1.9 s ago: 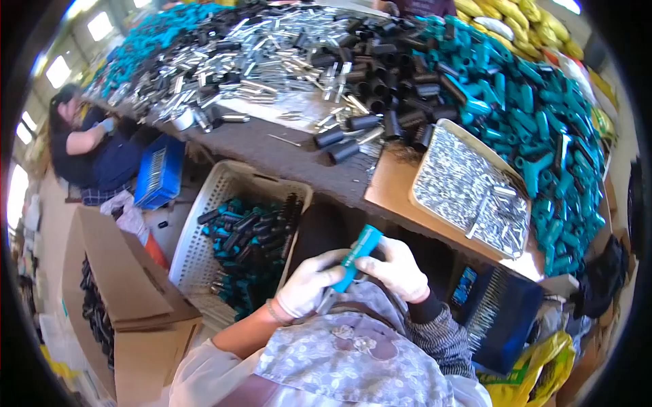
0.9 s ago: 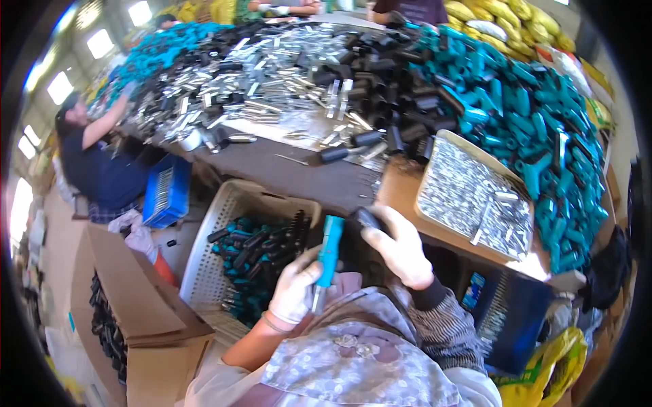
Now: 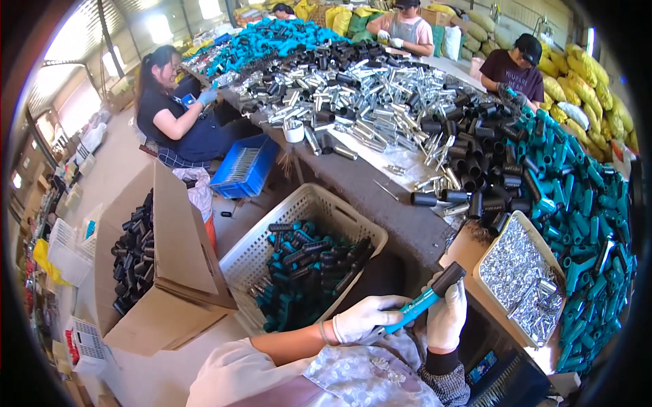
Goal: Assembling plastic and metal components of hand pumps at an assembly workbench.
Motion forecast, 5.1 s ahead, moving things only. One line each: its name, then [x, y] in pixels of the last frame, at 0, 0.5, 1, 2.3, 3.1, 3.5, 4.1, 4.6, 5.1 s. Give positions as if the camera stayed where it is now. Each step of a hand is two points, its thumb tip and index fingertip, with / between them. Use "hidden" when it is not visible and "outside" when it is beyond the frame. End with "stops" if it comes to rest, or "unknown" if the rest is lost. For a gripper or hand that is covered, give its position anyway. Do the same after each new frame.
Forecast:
teal pump barrel with metal tip: [414, 308] [409, 321] [403, 329] [426, 340] [433, 310] [415, 310] [408, 311] [409, 321] [379, 350]
black plastic sleeve: [447, 279] [443, 299] [425, 322] [441, 342] [449, 309] [432, 306] [425, 311] [427, 324] [402, 359]
dark coil spring: hidden hidden hidden [553, 308] [474, 309] [460, 301] [449, 304] hidden hidden
teal and black pistol-grip handle: [538, 193] [538, 193] [538, 193] [538, 193] [539, 184] [548, 175] [499, 286] [472, 343] [458, 346]
left hand: [404, 316]/[416, 306] [405, 322]/[417, 313] [410, 333]/[420, 311] [422, 354]/[436, 330] [433, 327]/[435, 297] [419, 323]/[429, 292] [416, 328]/[421, 295] [408, 338]/[425, 307] [391, 354]/[401, 351]
right hand: [456, 285]/[447, 271] [440, 305]/[458, 270] [424, 320]/[437, 306] [549, 306]/[554, 303] [518, 214]/[525, 196] [542, 187]/[552, 168] [530, 284]/[510, 270] [497, 335]/[467, 319] [433, 370]/[420, 367]

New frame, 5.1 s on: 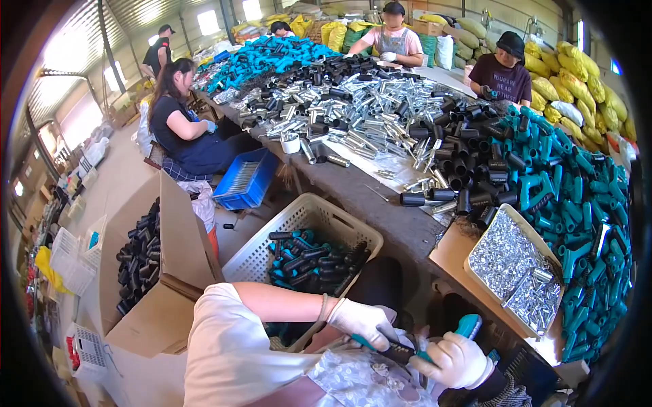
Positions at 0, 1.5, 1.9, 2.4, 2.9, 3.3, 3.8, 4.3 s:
teal pump barrel with metal tip: [375, 344] [386, 306] [367, 330] [386, 325] [418, 303] [426, 325] [412, 331] [419, 344]
black plastic sleeve: [397, 351] [398, 307] [373, 336] [393, 327] [418, 328] [423, 348] hidden hidden
teal and black pistol-grip handle: [454, 340] [442, 314] [447, 347] [430, 333] [419, 355] [424, 365] [459, 350] [454, 348]
short silver nozzle tip: [385, 174] [385, 174] [385, 174] [385, 174] [386, 211] [385, 247] [382, 297] [401, 329]
left hand: [386, 348]/[398, 346] [384, 317]/[388, 310] [369, 330]/[375, 321] [376, 329]/[374, 320] [410, 194]/[414, 186] [399, 201]/[394, 200] [390, 302]/[391, 300] [390, 328]/[402, 320]
right hand: [430, 363]/[415, 359] [472, 337]/[460, 318] [475, 327]/[460, 307] [444, 333]/[439, 320] [416, 313]/[412, 309] [416, 322]/[420, 302] [405, 335]/[410, 311] [407, 344]/[408, 335]

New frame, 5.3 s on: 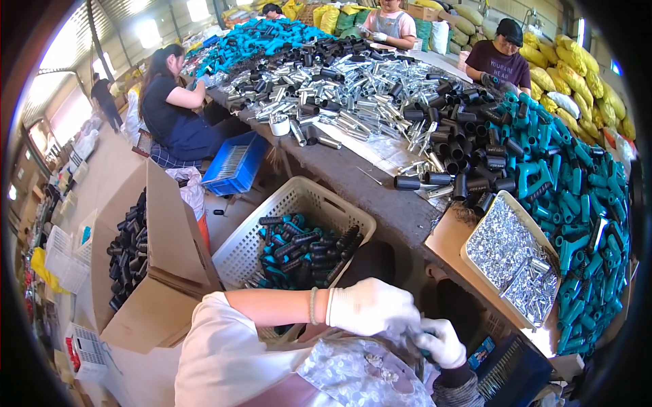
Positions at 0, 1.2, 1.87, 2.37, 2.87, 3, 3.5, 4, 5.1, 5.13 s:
teal pump barrel with metal tip: [422, 344] [431, 338] [430, 333] [419, 322] [406, 315] [395, 311] [395, 309] [408, 309] [404, 295] [399, 290]
black plastic sleeve: hidden hidden hidden hidden [402, 317] [393, 312] [392, 310] [409, 309] [403, 296] [397, 290]
teal and black pistol-grip handle: hidden hidden [463, 340] [437, 339] [414, 310] hidden hidden hidden hidden hidden
left hand: [396, 329]/[410, 324] [408, 338]/[423, 328] [406, 327]/[417, 319] [423, 335]/[443, 310] [392, 323]/[401, 301] [397, 327]/[399, 306] [396, 324]/[399, 304] [408, 315]/[409, 301] [402, 306]/[406, 294] [398, 300]/[401, 288]
right hand: [415, 340]/[410, 338] [417, 340]/[421, 327] [413, 337]/[419, 322] [459, 335]/[445, 326] [411, 287]/[411, 288] [416, 283]/[423, 279] [429, 288]/[432, 286] [408, 285]/[408, 284] [434, 299]/[428, 295] [436, 303]/[431, 299]

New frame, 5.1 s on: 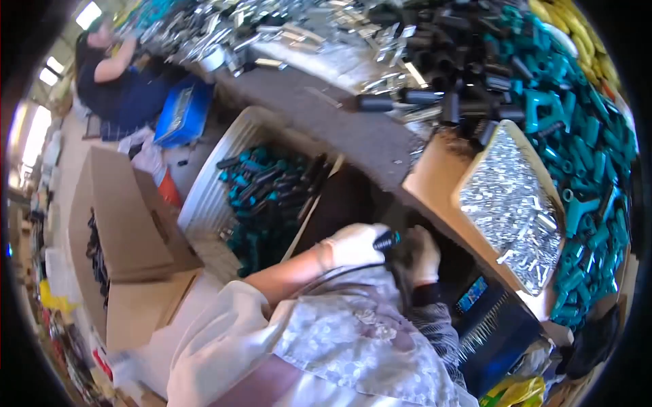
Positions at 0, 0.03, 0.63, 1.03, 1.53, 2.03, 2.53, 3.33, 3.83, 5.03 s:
teal pump barrel with metal tip: [385, 240] [378, 238] [233, 213] hidden hidden hidden hidden hidden hidden hidden
black plastic sleeve: [384, 241] [376, 238] [233, 214] hidden hidden hidden hidden hidden hidden hidden
slotted silver metal tube: [269, 63] [269, 63] [269, 63] [269, 63] [325, 96] [380, 136] [400, 185] [389, 210] [366, 228] [356, 201]
tapered silver metal insert: hidden hidden hidden hidden hidden hidden [340, 13] [379, 190] [379, 240] [359, 209]
left hand: [383, 254]/[387, 237] [377, 251]/[381, 234] [242, 219]/[230, 209] [280, 239]/[280, 233] [292, 73]/[294, 62] [368, 109]/[378, 94] [348, 34]/[345, 28] [367, 170]/[375, 174] [391, 271]/[388, 228] [360, 213]/[359, 168]
right hand: [422, 236]/[415, 230] [424, 241]/[419, 235] [416, 246]/[408, 243] [402, 248]/[394, 243] [407, 148]/[406, 145] [380, 127]/[374, 120] [387, 181]/[401, 161] [391, 234]/[402, 212] [417, 284]/[411, 273] [476, 273]/[482, 255]

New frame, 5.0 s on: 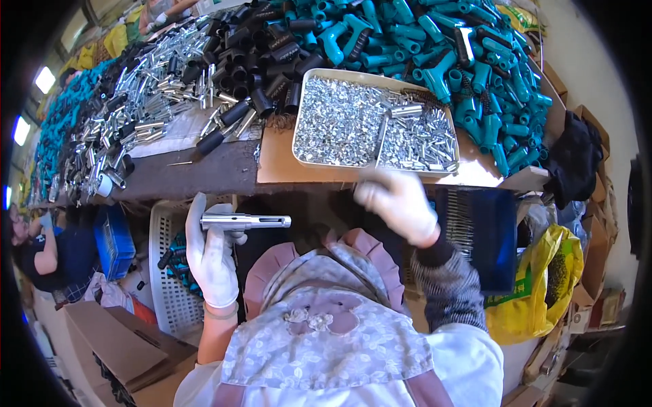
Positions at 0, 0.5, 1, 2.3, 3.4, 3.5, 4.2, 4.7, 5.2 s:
slotted silver metal tube: [255, 221] [283, 238] [295, 262] [306, 243] [285, 260] [287, 259] [300, 257] [302, 254] [290, 249]
tapered silver metal insert: [219, 221] [285, 233] [316, 269] [306, 254] [260, 272] [262, 273] [269, 272] [273, 268] [272, 267]
thin steel rod: hidden hidden hidden [372, 241] [341, 232] [342, 234] [326, 237] [318, 238] hidden
left hand: [214, 222]/[205, 196] [283, 236]/[277, 211] [327, 275]/[331, 258] [317, 260]/[313, 233] [276, 272]/[275, 249] [278, 272]/[277, 250] [289, 274]/[287, 253] [292, 266]/[290, 247] [289, 266]/[287, 248]
right hand: [360, 196]/[357, 180] [344, 244]/[331, 236] [381, 250]/[376, 233] [390, 240]/[385, 232] [362, 228]/[359, 224] [356, 232]/[353, 228] [337, 245]/[332, 222] [329, 260]/[321, 239] [439, 112]/[435, 107]

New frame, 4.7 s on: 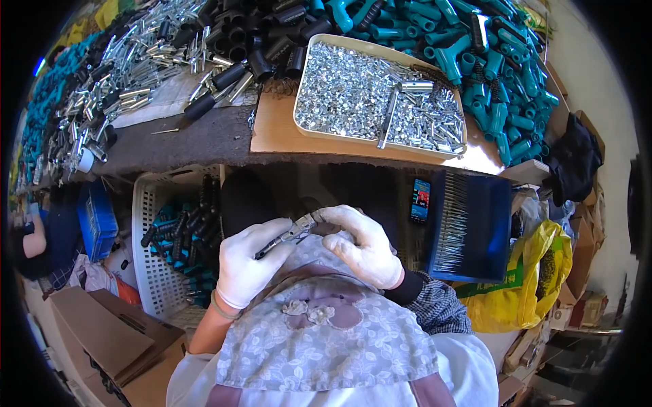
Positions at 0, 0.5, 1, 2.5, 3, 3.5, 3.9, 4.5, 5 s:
slotted silver metal tube: [293, 231] [292, 229] [302, 225] [282, 263] hidden hidden hidden hidden hidden
teal pump barrel with side slot: hidden hidden hidden [312, 251] [322, 256] [341, 237] [326, 230] [299, 241] [292, 249]
left hand: [287, 246]/[286, 225] [284, 245]/[282, 226] [292, 242]/[289, 223] [301, 272]/[301, 238] [331, 268]/[335, 233] [333, 261]/[334, 227] [320, 255]/[317, 222] [301, 255]/[294, 230] [304, 259]/[300, 231]
right hand: [329, 240]/[320, 217] [450, 95]/[446, 88] [440, 59]/[450, 59] [330, 251]/[323, 239] [328, 255]/[315, 232] [398, 72]/[398, 75] [391, 63]/[393, 65] [315, 222]/[313, 218] [310, 245]/[308, 232]

